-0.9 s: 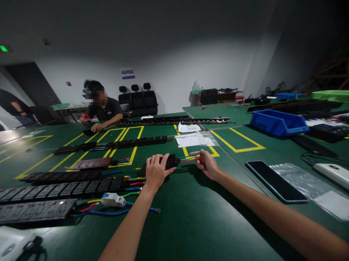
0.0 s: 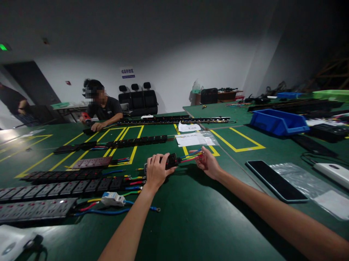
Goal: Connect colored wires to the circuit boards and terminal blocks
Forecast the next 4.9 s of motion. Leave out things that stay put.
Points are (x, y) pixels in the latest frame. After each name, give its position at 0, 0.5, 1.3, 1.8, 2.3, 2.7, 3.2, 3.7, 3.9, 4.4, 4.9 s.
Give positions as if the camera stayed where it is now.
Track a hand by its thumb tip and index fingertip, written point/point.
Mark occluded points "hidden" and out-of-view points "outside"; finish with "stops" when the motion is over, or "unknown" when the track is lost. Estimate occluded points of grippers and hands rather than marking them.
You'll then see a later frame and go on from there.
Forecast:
right hand: (200, 147)/(192, 153) (198, 148)/(191, 157) (195, 156)/(192, 162) (199, 150)/(195, 160) (199, 148)/(203, 161) (199, 148)/(201, 163) (202, 150)/(195, 158) (196, 155)/(191, 161) stops

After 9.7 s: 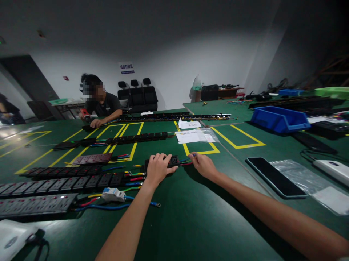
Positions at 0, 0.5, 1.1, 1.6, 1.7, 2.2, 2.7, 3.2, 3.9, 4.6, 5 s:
right hand: (190, 155)/(189, 159) (190, 156)/(189, 158) (191, 156)/(189, 155) (190, 155)/(189, 153) (190, 154)/(190, 152) (193, 152)/(191, 151) (195, 150)/(190, 150) (194, 150)/(190, 151) (195, 150)/(191, 150) (196, 150)/(191, 154) (199, 149)/(192, 148)

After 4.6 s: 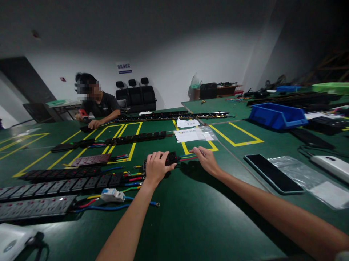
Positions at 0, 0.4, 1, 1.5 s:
right hand: (194, 149)/(190, 153) (198, 147)/(190, 147) (197, 145)/(192, 151) (199, 143)/(195, 155)

